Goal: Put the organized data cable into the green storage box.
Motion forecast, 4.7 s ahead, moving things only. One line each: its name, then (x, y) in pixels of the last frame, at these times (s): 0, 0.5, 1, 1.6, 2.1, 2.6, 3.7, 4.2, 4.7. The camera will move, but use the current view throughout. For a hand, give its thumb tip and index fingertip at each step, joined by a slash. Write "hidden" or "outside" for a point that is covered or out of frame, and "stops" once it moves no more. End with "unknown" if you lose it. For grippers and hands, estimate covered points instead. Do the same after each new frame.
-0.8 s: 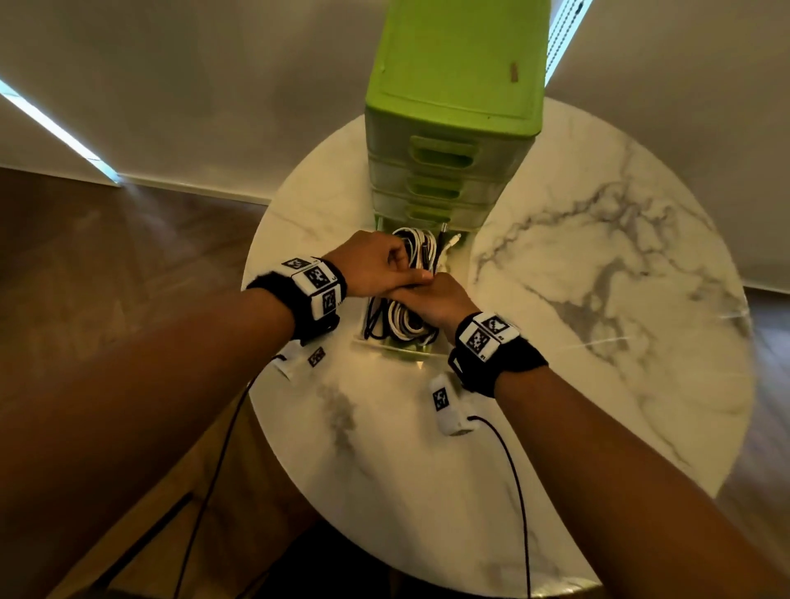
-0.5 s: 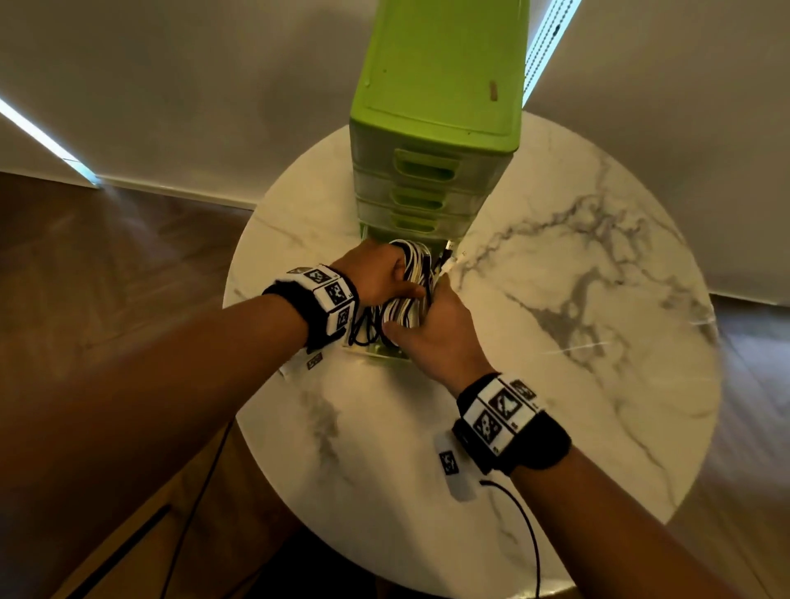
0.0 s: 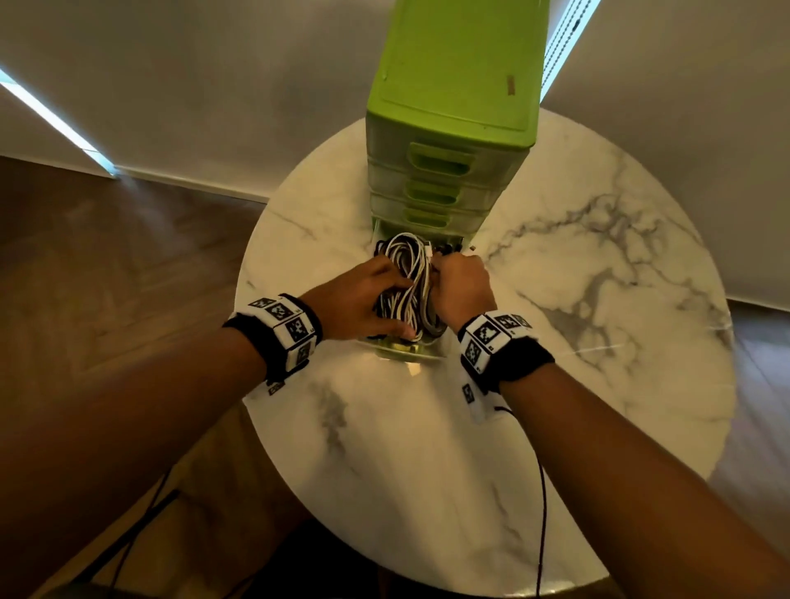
coiled black and white data cables: (410, 284) (418, 283) (413, 284) (405, 282) (400, 281) (400, 280) (412, 240) (424, 233) hidden
clear plastic drawer with green handle: (410, 300) (410, 300) (410, 300) (410, 300) (410, 300) (402, 290) (418, 246) (422, 243) (423, 230)
left hand: (408, 333)/(408, 283) (415, 332)/(412, 290) (413, 330)/(412, 283) (386, 290)/(386, 251) (378, 273)/(387, 264) (386, 270)/(383, 181) (396, 215)/(378, 170) (394, 255)/(379, 178) (382, 217)/(375, 181)
right hand: (436, 275)/(433, 272) (445, 285)/(457, 254) (441, 295)/(440, 250) (403, 293)/(425, 254) (396, 297)/(406, 257) (397, 362)/(407, 260) (416, 270)/(415, 243) (456, 268)/(491, 230) (463, 230)/(476, 216)

